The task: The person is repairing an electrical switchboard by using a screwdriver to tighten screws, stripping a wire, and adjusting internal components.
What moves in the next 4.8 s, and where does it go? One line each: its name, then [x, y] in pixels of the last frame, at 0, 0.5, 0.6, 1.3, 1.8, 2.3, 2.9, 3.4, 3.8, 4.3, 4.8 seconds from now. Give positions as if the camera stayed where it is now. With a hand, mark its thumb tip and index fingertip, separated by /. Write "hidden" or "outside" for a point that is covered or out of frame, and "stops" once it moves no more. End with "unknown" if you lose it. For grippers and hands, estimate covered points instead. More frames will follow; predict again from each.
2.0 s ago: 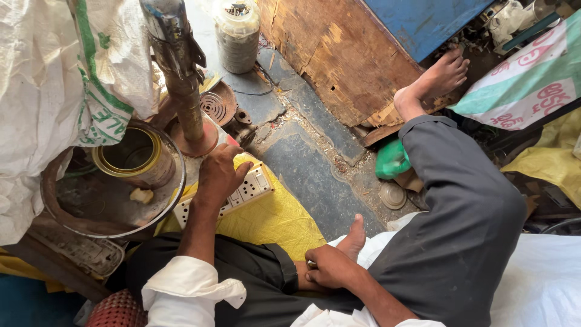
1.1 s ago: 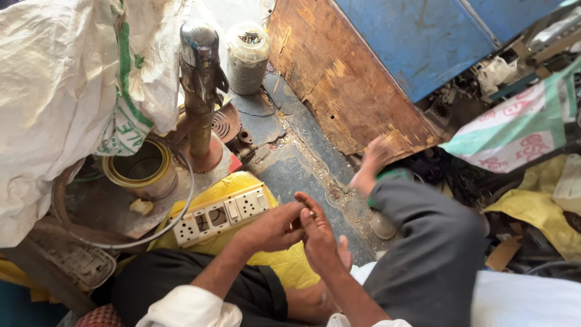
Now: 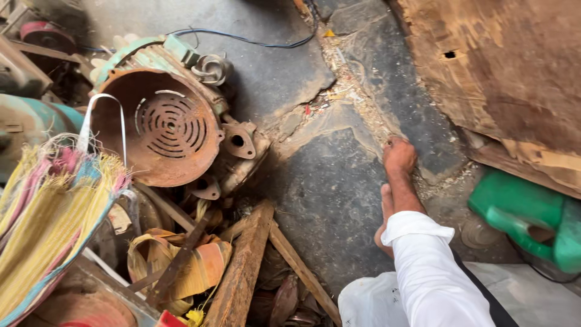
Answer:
yellow tester screwdriver: hidden hidden hidden [207, 245] [210, 236] [264, 191] [284, 202] [295, 229] [307, 220] [306, 216] [320, 215]
left hand: [208, 304]/[197, 301] [205, 303]/[195, 299] [204, 305]/[194, 301] [218, 240]/[206, 246] [224, 226]/[214, 238] [273, 184]/[277, 189] [298, 206]/[294, 197] [303, 229]/[294, 225] [313, 222]/[304, 215] [308, 219]/[306, 211] [323, 220]/[325, 212]
right hand: [385, 145]/[389, 137] [361, 150]/[362, 149] [338, 171]/[340, 170] [297, 243]/[295, 239] [286, 241]/[284, 235] [303, 216]/[300, 208] [324, 211]/[321, 204] [331, 214]/[328, 206] [336, 211]/[334, 201] [336, 215]/[340, 206] [353, 211]/[355, 203]

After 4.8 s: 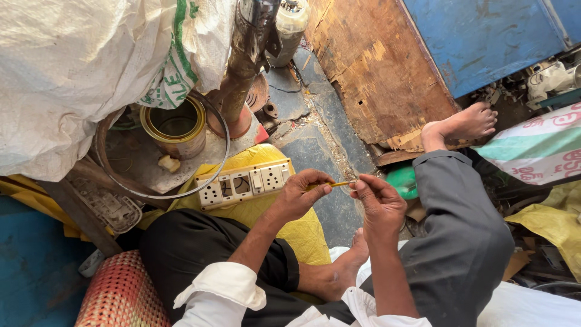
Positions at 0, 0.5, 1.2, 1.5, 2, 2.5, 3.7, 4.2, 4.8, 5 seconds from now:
yellow tester screwdriver: [327, 185] [325, 184] [328, 200] [334, 211] [337, 217] [336, 212] [340, 213] [334, 208] stops
left hand: [330, 190]/[331, 184] [332, 191]/[332, 184] [338, 206]/[336, 199] [345, 221]/[342, 214] [348, 225]/[344, 220] [345, 221]/[342, 213] [348, 222]/[350, 214] [347, 213]/[344, 210] stops
right hand: [360, 183]/[362, 176] [356, 184]/[353, 179] [352, 200]/[351, 193] [357, 221]/[360, 212] [351, 221]/[354, 218] [351, 221]/[354, 209] [351, 218]/[351, 202] [347, 215]/[346, 204] [347, 215]/[343, 208] [348, 217]/[346, 213]

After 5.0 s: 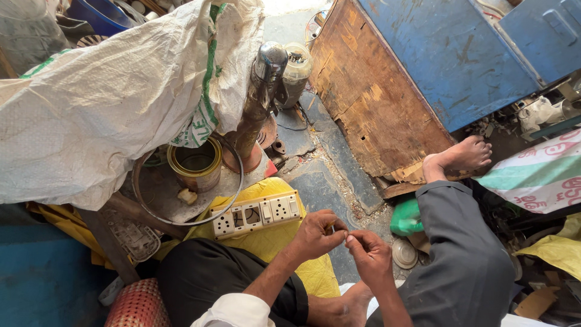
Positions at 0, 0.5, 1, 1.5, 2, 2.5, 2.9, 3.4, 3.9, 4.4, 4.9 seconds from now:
white switchboard with sockets: [256, 215] [256, 215] [256, 215] [256, 215] [256, 215] [256, 215] [256, 215] [252, 219] [257, 240] stops
yellow tester screwdriver: [334, 229] [338, 237] [333, 236] [331, 230] [327, 228] [331, 225] [326, 233] [309, 232] [294, 231] [321, 236] [319, 232]
left hand: [346, 235]/[345, 231] [343, 240]/[340, 236] [339, 236]/[332, 234] [345, 236]/[340, 231] [342, 234]/[340, 234] [340, 233]/[339, 231] [333, 238]/[333, 236] [278, 210]/[279, 197] [283, 235]/[288, 233] [320, 246]/[315, 240] [319, 243]/[315, 240]
right hand: [349, 239]/[347, 236] [349, 242]/[347, 235] [343, 244]/[340, 238] [348, 237]/[349, 234] [346, 237]/[346, 232] [349, 235]/[348, 234] [343, 243]/[340, 242] [335, 247]/[335, 243] [312, 256]/[309, 251] [324, 244]/[317, 239] [328, 244]/[319, 246]

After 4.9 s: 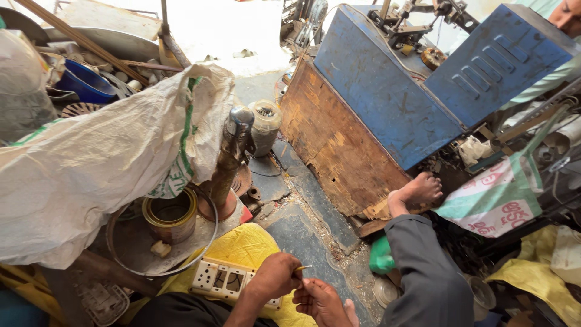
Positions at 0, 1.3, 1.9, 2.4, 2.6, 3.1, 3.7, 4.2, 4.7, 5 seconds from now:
yellow tester screwdriver: [299, 269] [298, 259] [300, 257] [336, 266] [349, 273] [382, 284] [276, 203] [298, 262] stops
left hand: [299, 281]/[295, 278] [307, 270]/[299, 263] [311, 250]/[317, 263] [313, 260]/[318, 262] [325, 272]/[328, 275] [317, 268]/[309, 261] [233, 180]/[222, 171] [266, 237]/[255, 225] stops
right hand: [310, 281]/[302, 284] [412, 185]/[411, 188] [299, 287]/[300, 279] [351, 273]/[350, 265] [368, 273]/[362, 267] [371, 275]/[387, 260] [272, 207]/[283, 183] [294, 263]/[301, 243] [297, 256]/[299, 240] [293, 259]/[299, 238]

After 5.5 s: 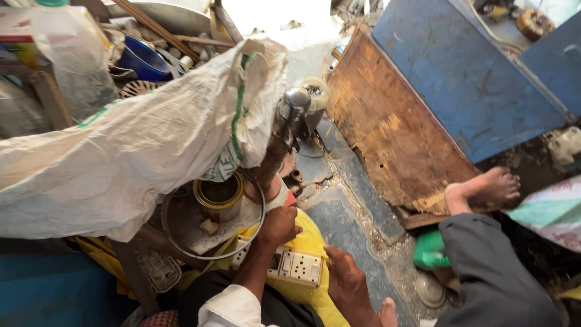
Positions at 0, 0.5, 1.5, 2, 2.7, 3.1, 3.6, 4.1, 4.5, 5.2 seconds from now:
yellow tester screwdriver: [327, 260] [328, 251] [350, 281] [360, 296] [297, 282] [295, 279] [314, 283] [308, 292] [306, 291] [306, 262]
left hand: [300, 230]/[291, 219] [298, 222]/[288, 210] [296, 220]/[286, 207] [299, 215]/[288, 205] [299, 213]/[287, 202] [298, 214]/[286, 203] [295, 216]/[284, 204] stops
right hand: [330, 262]/[330, 249] [323, 251]/[332, 232] [335, 265]/[324, 244] [323, 283]/[319, 246] [295, 287]/[287, 252] [291, 284]/[288, 243] [305, 286]/[309, 245] [299, 293]/[304, 258] [297, 292]/[300, 255] [302, 262]/[302, 226]

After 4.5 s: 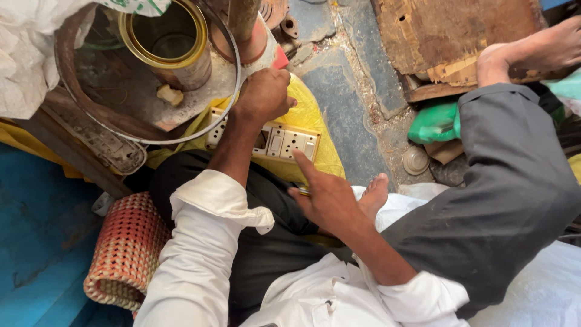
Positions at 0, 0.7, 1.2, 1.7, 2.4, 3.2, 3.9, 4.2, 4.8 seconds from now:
yellow tester screwdriver: [305, 192] [305, 159] [305, 173] [316, 156] [325, 143] [319, 119] [303, 110] [309, 117] [322, 130]
left hand: [293, 104]/[278, 89] [292, 103]/[277, 86] [272, 70]/[262, 60] [267, 84]/[252, 61] [269, 83]/[256, 52] [278, 90]/[263, 70] [275, 116]/[266, 100] [283, 120]/[269, 111] [276, 106]/[266, 86]
right hand: [293, 192]/[299, 151] [300, 159]/[303, 116] [297, 177]/[300, 132] [305, 157]/[321, 111] [317, 150]/[323, 119] [333, 107]/[322, 114] [304, 129]/[302, 121] [326, 128]/[327, 116] [315, 128]/[319, 118]

